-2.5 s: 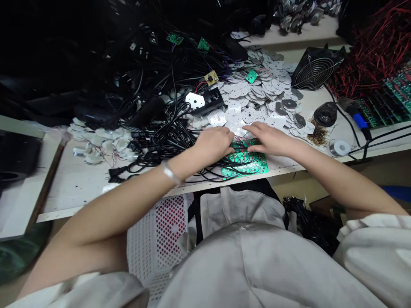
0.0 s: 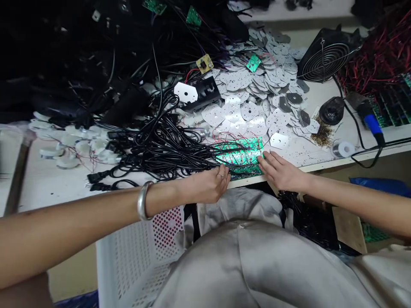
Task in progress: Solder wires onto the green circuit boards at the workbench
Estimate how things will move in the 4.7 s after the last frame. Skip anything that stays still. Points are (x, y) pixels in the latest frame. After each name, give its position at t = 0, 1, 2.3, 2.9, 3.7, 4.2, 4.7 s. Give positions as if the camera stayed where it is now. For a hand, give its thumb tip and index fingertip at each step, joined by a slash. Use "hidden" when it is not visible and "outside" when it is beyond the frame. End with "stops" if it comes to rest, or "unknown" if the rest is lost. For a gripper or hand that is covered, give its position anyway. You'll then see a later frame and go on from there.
left hand: (221, 185)/(229, 180) (233, 179)/(238, 170) (236, 174)/(238, 169) (231, 177)/(236, 171) (221, 164)/(226, 155) (222, 162)/(226, 153) (223, 164)/(220, 164)
right hand: (265, 174)/(259, 165) (262, 172)/(255, 163) (248, 176)/(245, 166) (238, 180)/(236, 168) (257, 156)/(253, 149) (262, 155)/(255, 150) (254, 160)/(257, 157)

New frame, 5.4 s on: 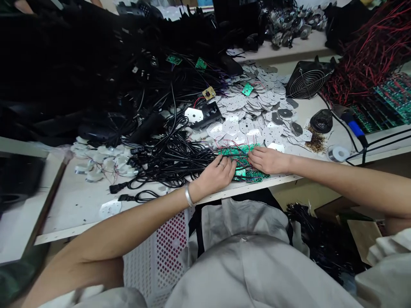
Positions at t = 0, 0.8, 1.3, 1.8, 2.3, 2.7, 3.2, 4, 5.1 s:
left hand: (231, 170)/(235, 162) (232, 170)/(231, 169) (232, 173)/(229, 175) (232, 170)/(230, 169) (241, 175)/(240, 161) (242, 170)/(237, 175) (243, 172)/(238, 174) (239, 167)/(238, 165) (231, 153)/(225, 149)
right hand: (252, 165)/(250, 161) (245, 172)/(246, 165) (243, 173)/(244, 167) (247, 168)/(248, 159) (249, 162)/(249, 161) (251, 167)/(252, 166) (253, 169)/(257, 169) (250, 164)/(251, 162) (251, 146)/(252, 147)

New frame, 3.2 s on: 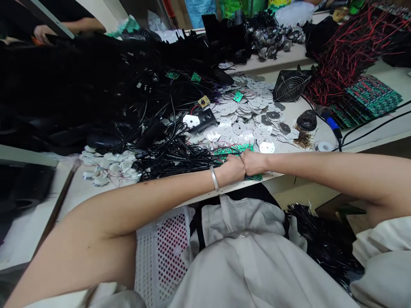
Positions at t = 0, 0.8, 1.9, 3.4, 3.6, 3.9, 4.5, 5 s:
panel of green circuit boards: (239, 156) (238, 155) (241, 165) (239, 167) (239, 168) (240, 167) (241, 168) (246, 170)
left hand: (237, 170)/(233, 172) (233, 164)/(233, 164) (226, 153)/(221, 150) (233, 156)/(228, 155) (234, 156)/(227, 155) (232, 159)/(227, 157) (226, 160)/(226, 157) (229, 160)/(222, 155)
right hand: (247, 167)/(251, 167) (244, 162)/(245, 161) (244, 146)/(245, 147) unknown

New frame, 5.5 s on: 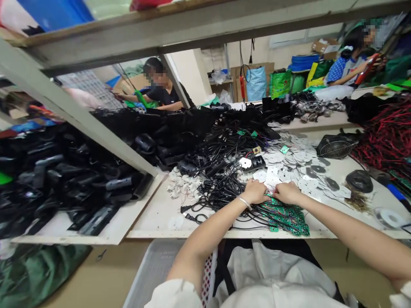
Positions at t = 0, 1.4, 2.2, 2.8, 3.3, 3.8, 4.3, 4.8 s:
panel of green circuit boards: (287, 215) (281, 213) (287, 210) (278, 211) (291, 211) (289, 209) stops
bundle of black power cords: (225, 193) (225, 193) (235, 200) (228, 200) (227, 200) (227, 196) (228, 192) (235, 198)
left hand: (271, 200)/(263, 196) (263, 197)/(260, 194) (236, 203)/(229, 186) (236, 224)/(235, 207) (241, 217)/(243, 200) (239, 207)/(248, 192) (237, 203)/(242, 194) (242, 153)/(237, 147)
right hand: (273, 194)/(278, 196) (264, 194)/(269, 192) (285, 186)/(282, 189) (280, 215)/(276, 206) (262, 227)/(257, 202) (262, 209)/(257, 200) (260, 204)/(255, 200) (259, 208)/(255, 203)

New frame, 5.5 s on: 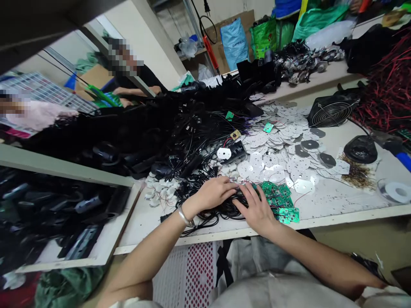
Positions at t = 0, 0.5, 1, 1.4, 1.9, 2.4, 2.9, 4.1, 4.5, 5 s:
black cord with yellow board and white plate: (235, 135) (233, 136) (275, 152) (262, 174) stops
black cord with green board: (229, 115) (229, 115) (229, 115) (229, 115) (229, 115) (229, 116) (227, 117) hidden (275, 193) hidden
left hand: (234, 189)/(237, 186) (189, 104)/(189, 104) (177, 95)/(174, 91) (212, 179)/(211, 175) (210, 189)/(214, 192) (220, 120)/(217, 116) (185, 95)/(184, 95) (174, 113)/(174, 114) (210, 174)/(212, 167) (193, 133)/(191, 134)
right hand: (242, 204)/(235, 199) (240, 208)/(237, 200) (241, 206)/(238, 199) (242, 204)/(238, 198) (234, 216)/(235, 193) (232, 215)/(234, 193) (231, 215)/(234, 193) (236, 213)/(237, 197) (242, 204)/(241, 193) (241, 202)/(240, 192)

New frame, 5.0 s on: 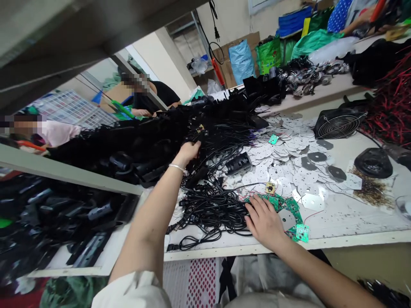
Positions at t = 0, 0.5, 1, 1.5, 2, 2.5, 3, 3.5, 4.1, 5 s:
black cord with green board: (200, 130) (224, 132) (289, 205) hidden hidden hidden hidden hidden hidden hidden
black cord with green board: (273, 139) (273, 139) (273, 139) (273, 139) (275, 138) (282, 92) (293, 206) hidden hidden hidden
black plastic housing: (238, 163) (238, 163) (238, 163) (238, 163) (238, 163) (238, 163) (238, 163) (246, 170) (252, 106) hidden
left hand: (201, 144)/(199, 145) (202, 155)/(206, 149) (239, 164)/(240, 164) (239, 137)/(239, 133) (240, 149)/(238, 151) (231, 104)/(227, 109) (220, 189)/(221, 185) (234, 175)/(236, 174) (244, 121)/(243, 110) (227, 221)/(231, 194)
right hand: (246, 215)/(245, 204) (248, 220)/(244, 212) (247, 213)/(248, 200) (246, 213)/(247, 200) (247, 213)/(248, 200) (248, 213)/(248, 201) (257, 217)/(256, 207) (247, 215)/(247, 205) (247, 215)/(247, 207) (254, 214)/(247, 200)

